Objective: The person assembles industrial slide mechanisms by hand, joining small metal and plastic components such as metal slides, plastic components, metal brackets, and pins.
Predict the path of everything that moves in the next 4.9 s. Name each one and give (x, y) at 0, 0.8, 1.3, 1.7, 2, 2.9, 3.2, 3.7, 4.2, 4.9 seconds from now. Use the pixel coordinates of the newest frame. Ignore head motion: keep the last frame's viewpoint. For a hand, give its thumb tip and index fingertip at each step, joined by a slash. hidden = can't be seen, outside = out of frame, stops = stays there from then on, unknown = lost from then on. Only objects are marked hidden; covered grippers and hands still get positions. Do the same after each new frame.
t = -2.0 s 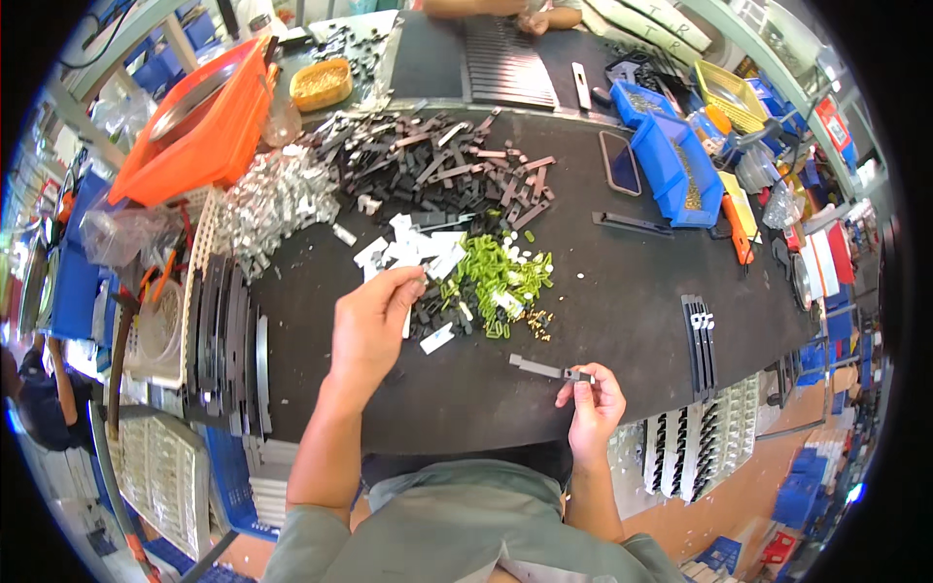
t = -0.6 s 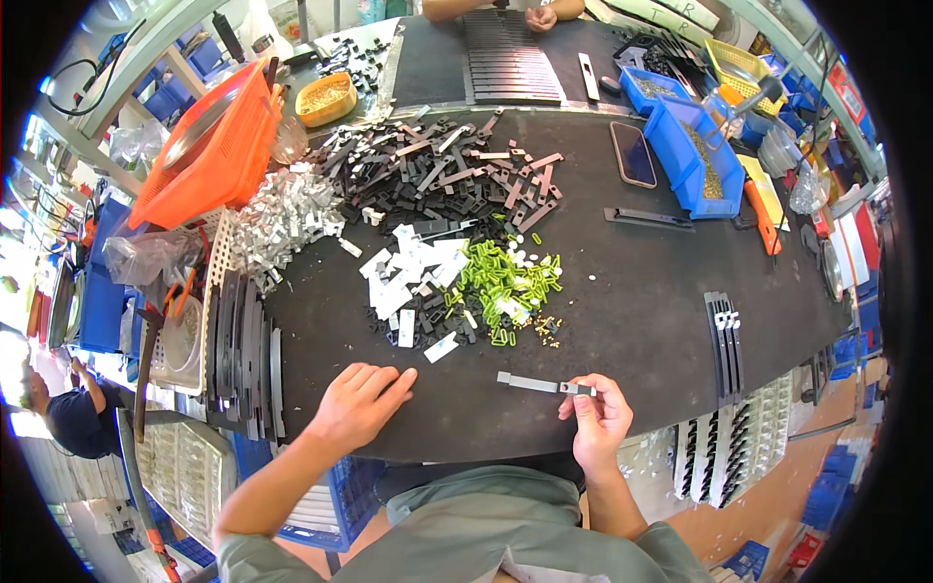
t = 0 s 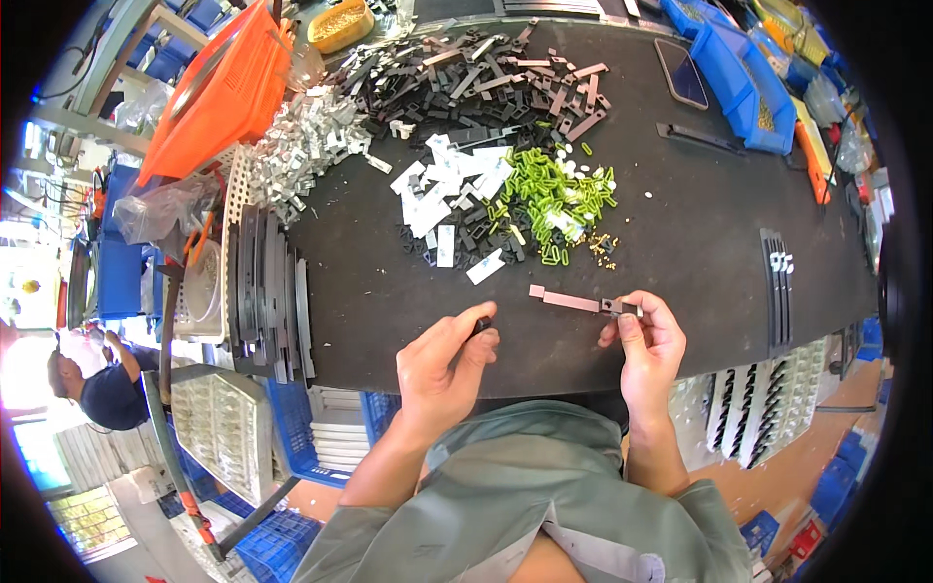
short metal slide with end bracket: (583, 303) (545, 335) (573, 310) (650, 277) (668, 273) (648, 273) (647, 270) (649, 272) (644, 278) (643, 278)
small black plastic end cap: (483, 324) (485, 343) (512, 308) (597, 252) (621, 242) (599, 246) (598, 243) (600, 247) (594, 254) (591, 256)
long dark slotted slide housing: (303, 316) (303, 316) (327, 296) (436, 314) (476, 327) (511, 345) (511, 345) (523, 344) (516, 346) (529, 343)
left hand: (484, 333)/(492, 317) (478, 346)/(469, 322) (323, 300)/(321, 313) (445, 363)/(427, 353) (452, 357)/(446, 351) (558, 165)/(555, 161) (553, 179)/(552, 170) (496, 355)/(512, 344) (490, 368)/(508, 351) (501, 365)/(513, 353)
right hand: (624, 311)/(624, 298) (588, 329)/(585, 317) (617, 313)/(617, 295) (684, 295)/(685, 280) (696, 293)/(697, 279) (680, 291)/(681, 278) (679, 288)/(680, 274) (681, 292)/(683, 276) (677, 290)/(679, 278) (674, 292)/(674, 280)

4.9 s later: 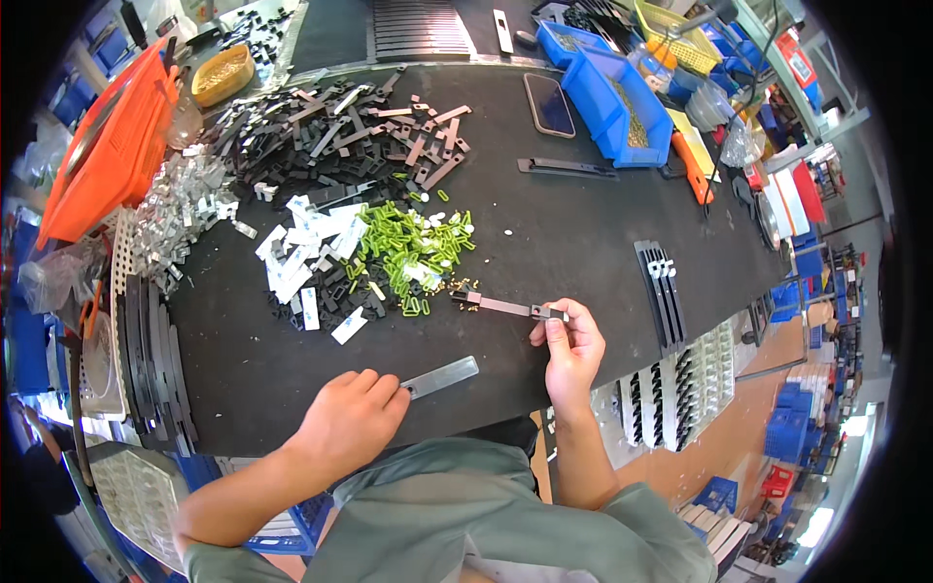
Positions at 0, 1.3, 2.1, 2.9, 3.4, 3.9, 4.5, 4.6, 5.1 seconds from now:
short metal slide with end bracket: (515, 308) (491, 359) hidden hidden hidden hidden hidden hidden hidden
long dark slotted slide housing: (408, 388) (388, 377) (475, 393) (459, 400) (426, 382) (432, 378) (441, 371) stops
white-backed adhesive pad: (350, 325) (350, 325) (350, 325) (350, 325) (348, 325) (415, 369) (423, 376) (412, 376) (399, 385)
left hand: (384, 413)/(394, 400) (384, 394)/(378, 384) (441, 413)/(428, 398) (429, 428)/(418, 423) (351, 336)/(336, 332) (408, 390)/(401, 388) (397, 383)/(396, 366) (388, 377)/(390, 361) (405, 400)/(390, 374)
right hand: (550, 316)/(548, 304) (505, 358)/(501, 345) (546, 390)/(551, 364) (545, 382)/(544, 352) (503, 355)/(496, 337) (439, 364)/(431, 364) (440, 378)/(441, 383) (433, 388)/(433, 391) (424, 418)/(417, 400)

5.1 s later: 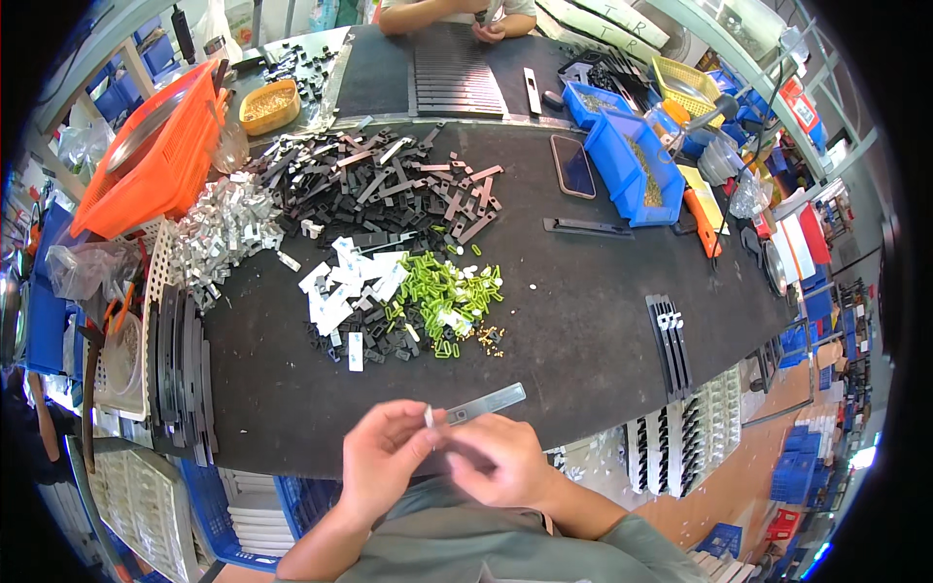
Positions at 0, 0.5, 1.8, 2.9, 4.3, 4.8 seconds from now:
long dark slotted slide housing: (452, 415) (452, 415) (448, 419) (561, 401) (654, 349) (654, 349)
small silver metal bracket: hidden hidden hidden hidden (405, 338) (466, 408)
left hand: (434, 432)/(422, 409) (454, 464)/(461, 442) (447, 423)/(420, 411) (462, 463)/(468, 430) (394, 347)/(393, 322) (319, 334)/(310, 321)
right hand: (451, 449)/(448, 432) (471, 453)/(471, 460) (398, 474)/(375, 443) (551, 417)/(543, 400) (469, 416)/(451, 408) (469, 417)/(460, 393)

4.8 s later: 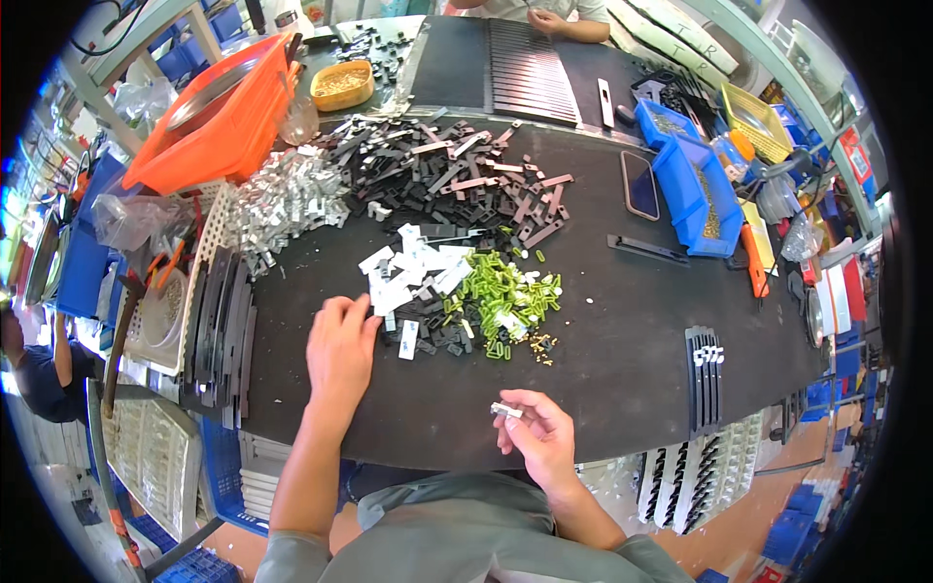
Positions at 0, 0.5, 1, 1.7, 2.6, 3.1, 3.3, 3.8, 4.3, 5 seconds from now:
small silver metal bracket: (506, 411) (501, 413) (492, 415) (536, 406) (528, 409) (515, 452) (508, 451) (514, 447) (514, 448) (509, 430)
left hand: (370, 318)/(364, 303) (367, 332)/(356, 331) (382, 407)/(383, 394) (496, 375)/(491, 369) (426, 391)/(421, 377) (433, 388)/(433, 378) (429, 392)/(428, 384) (498, 446)/(500, 441) (495, 453)/(499, 448) (466, 435)/(471, 426)
right hand: (508, 421)/(503, 395) (506, 422)/(499, 403) (516, 419)/(497, 399) (545, 411)/(542, 399) (539, 412)/(535, 395) (518, 464)/(517, 445) (511, 459)/(506, 442) (515, 452)/(505, 436) (514, 453)/(506, 438) (513, 436)/(505, 419)

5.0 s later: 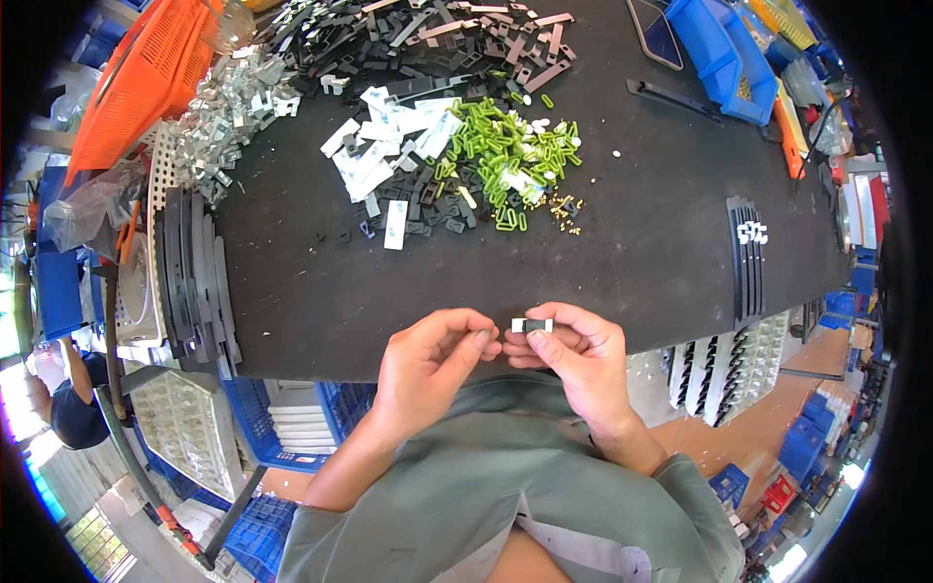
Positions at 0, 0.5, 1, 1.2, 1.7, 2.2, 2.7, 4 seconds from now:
small silver metal bracket: (532, 325) (514, 354) (606, 288) (606, 280) (601, 281) (572, 300) (555, 305) (546, 305)
left hand: (481, 337)/(485, 325) (500, 352)/(501, 345) (549, 265)/(557, 249) (570, 241)/(571, 226) (551, 247)/(548, 239) (556, 314)/(555, 303) (444, 310)/(440, 303) (437, 246)/(433, 218)
right hand: (537, 333)/(525, 311) (520, 366)/(514, 339) (620, 297)/(615, 282) (615, 293)/(614, 275) (608, 294)/(609, 277) (566, 321)/(573, 291) (549, 332)/(555, 304) (542, 310)/(539, 296)

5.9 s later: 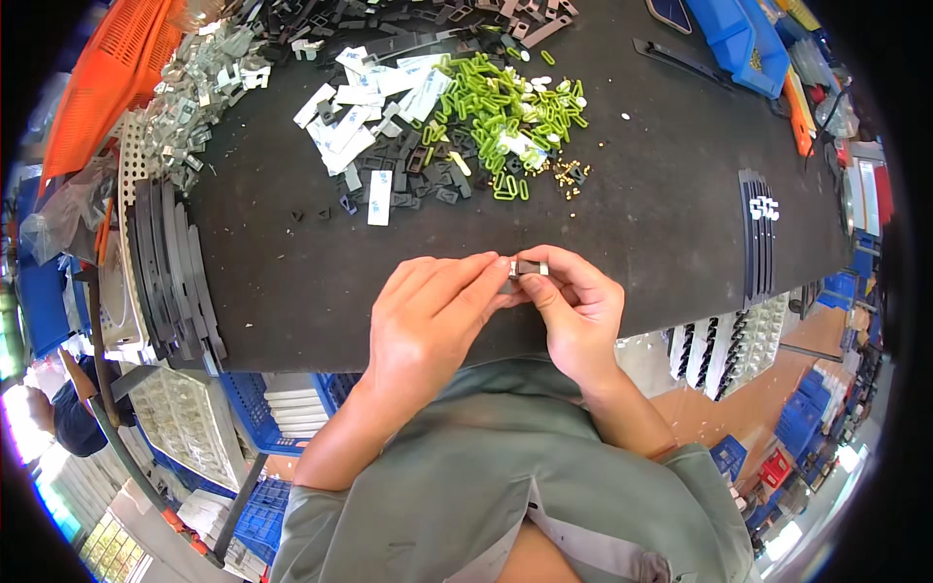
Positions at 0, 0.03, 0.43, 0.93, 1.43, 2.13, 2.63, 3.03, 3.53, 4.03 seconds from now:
small silver metal bracket: (528, 268) (528, 268) (523, 278) (515, 288) (513, 291) (511, 294) (514, 292) (545, 281) (562, 295) hidden
short flat metal slide: (506, 287) (506, 287) (509, 291) (499, 300) (497, 298) (494, 299) (493, 296) (482, 299) (502, 310) hidden
left hand: (492, 295)/(496, 264) (498, 297)/(504, 266) (498, 302)/(505, 268) (499, 310)/(499, 269) (496, 314)/(496, 279) (487, 310)/(487, 286) (489, 303)/(490, 282) (475, 321)/(467, 277) (487, 336)/(480, 306) (460, 252)/(456, 197)
right hand: (529, 276)/(520, 253) (530, 276)/(521, 253) (522, 282)/(514, 260) (529, 290)/(511, 267) (526, 293)/(508, 274) (524, 297)/(504, 280) (524, 298)/(503, 281) (534, 288)/(528, 272) (549, 302)/(547, 280) (612, 262)/(614, 247)

